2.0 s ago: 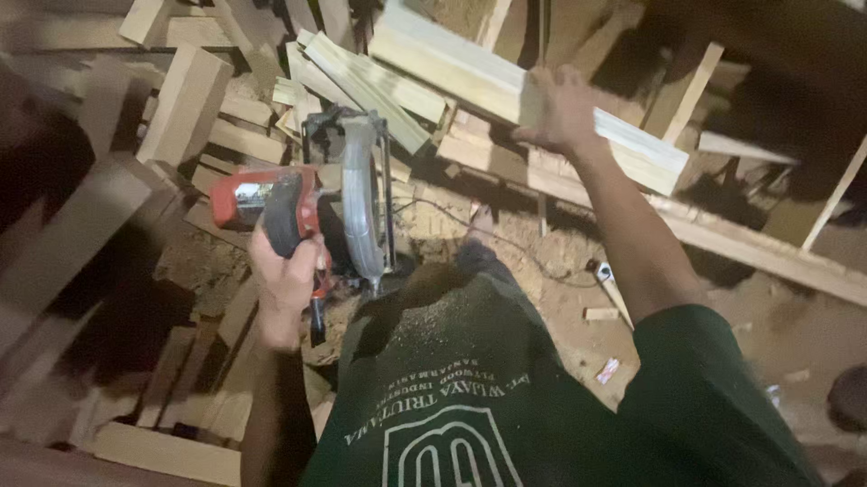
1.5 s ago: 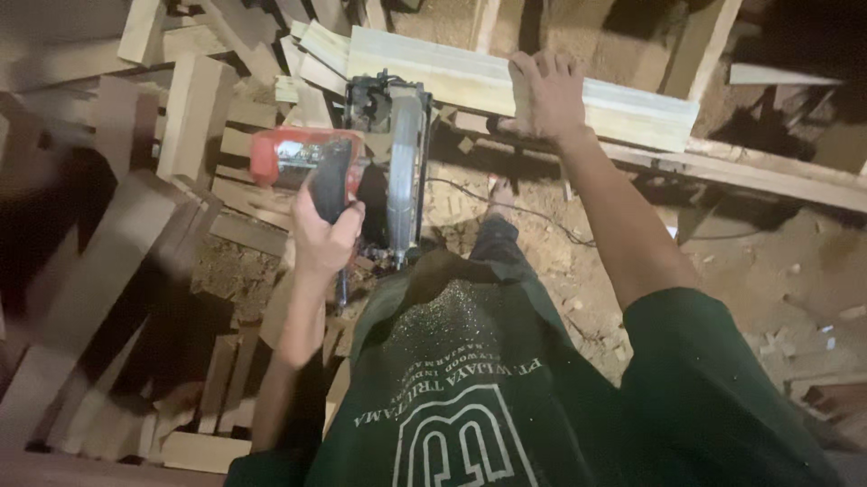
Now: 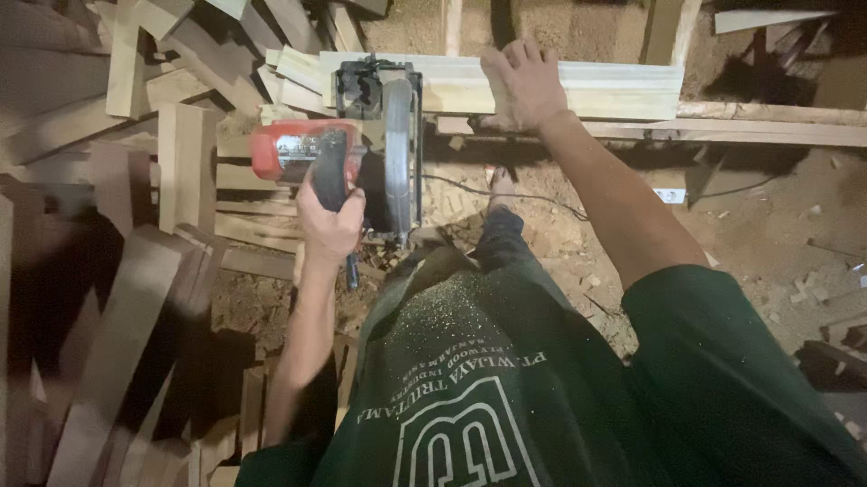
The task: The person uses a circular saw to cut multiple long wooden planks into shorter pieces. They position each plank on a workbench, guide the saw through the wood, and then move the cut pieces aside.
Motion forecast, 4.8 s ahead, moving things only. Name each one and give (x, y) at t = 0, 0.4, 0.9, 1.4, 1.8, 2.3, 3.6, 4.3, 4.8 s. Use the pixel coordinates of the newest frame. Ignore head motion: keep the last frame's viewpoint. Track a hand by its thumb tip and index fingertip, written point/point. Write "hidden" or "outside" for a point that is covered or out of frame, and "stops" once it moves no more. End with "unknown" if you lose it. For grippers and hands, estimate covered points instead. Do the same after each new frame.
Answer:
red and silver circular saw: (356, 153) (358, 148) (359, 142) (360, 131) (359, 122) (350, 93) (310, 163) (306, 168) (317, 166)
short pale grooved wooden plank: (501, 87) (504, 87) (506, 92) (509, 96) (520, 101) (539, 105) hidden hidden hidden
left hand: (355, 191)/(347, 176) (356, 188)/(348, 171) (358, 183)/(349, 164) (358, 172)/(350, 155) (359, 162)/(345, 135) (353, 124)/(345, 110) (323, 189)/(310, 176) (296, 182)/(280, 157) (355, 146)/(342, 121)
right hand: (485, 129)/(490, 55) (487, 128)/(491, 55) (481, 132)/(486, 58) (486, 134)/(489, 62) (486, 137)/(493, 68) (501, 140)/(488, 74) outside (701, 198)/(705, 198) outside

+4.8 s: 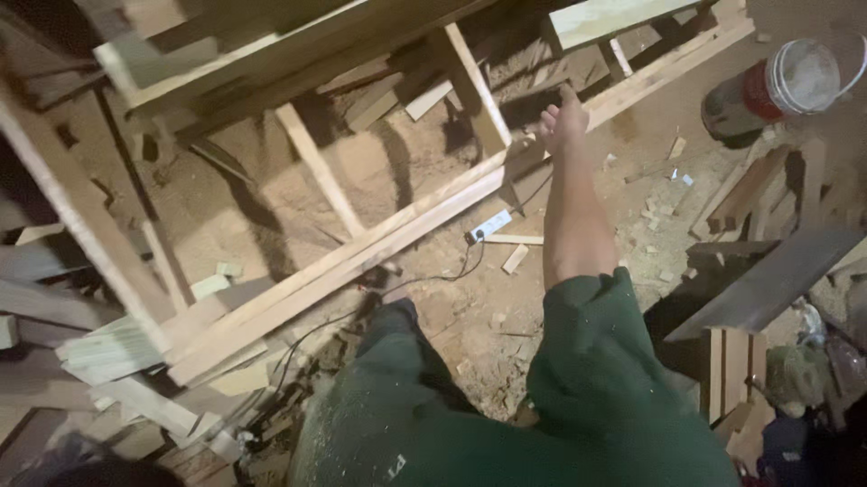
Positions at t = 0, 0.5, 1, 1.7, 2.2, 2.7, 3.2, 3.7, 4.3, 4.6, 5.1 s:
red and silver circular saw: (122, 477) (122, 476) (122, 475) (138, 457) outside outside (92, 479) (109, 432) (121, 416) stops
smooth pale wooden plank: (623, 16) outside outside (385, 131) (298, 204) (225, 261) (145, 299) (155, 301) stops
left hand: (146, 436)/(119, 426) (179, 429)/(153, 421) (165, 442)/(139, 433) outside outside outside outside (129, 456)/(101, 447) (139, 443)/(122, 435) stops
right hand: (570, 75)/(565, 85) (586, 12)/(568, 28) (529, 59)/(517, 68) (351, 197)/(356, 185) (361, 200)/(337, 161) (316, 245)/(315, 184) (249, 271)/(223, 219) (252, 274)/(219, 222) (250, 274)/(222, 224) (247, 281)/(216, 228) (248, 279)/(215, 227)

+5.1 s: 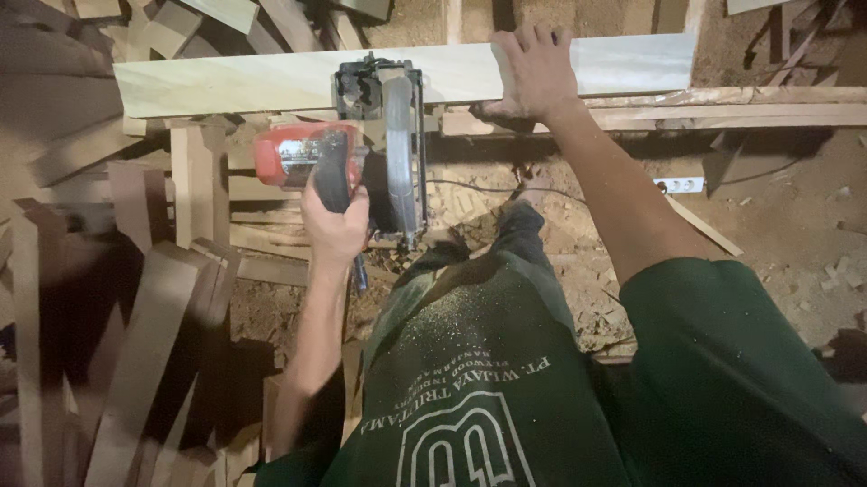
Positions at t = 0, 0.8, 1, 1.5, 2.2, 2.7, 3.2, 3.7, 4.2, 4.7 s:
red and silver circular saw: (358, 152) (355, 147) (355, 145) (354, 142) (353, 134) (350, 128) (348, 118) (330, 117) (327, 176) (360, 202)
smooth pale wooden plank: (423, 73) (421, 77) (422, 76) (423, 79) (426, 86) (429, 88) (441, 92) (534, 97) (546, 77) (557, 63)
left hand: (359, 189)/(348, 170) (358, 184)/(349, 166) (356, 184)/(345, 164) (357, 181)/(347, 162) (356, 172)/(342, 156) (353, 165)/(339, 148) (351, 156)/(337, 137) (338, 143)/(322, 124) (327, 193)/(306, 161) (342, 224)/(322, 202)
right hand: (481, 110)/(498, 34) (481, 113)/(501, 37) (483, 114)/(501, 39) (483, 117)/(500, 41) (480, 121)/(501, 51) (483, 125)/(498, 52) (481, 129)/(499, 58) (493, 132)/(509, 65) (493, 117)/(508, 42) (521, 98)/(531, 50)

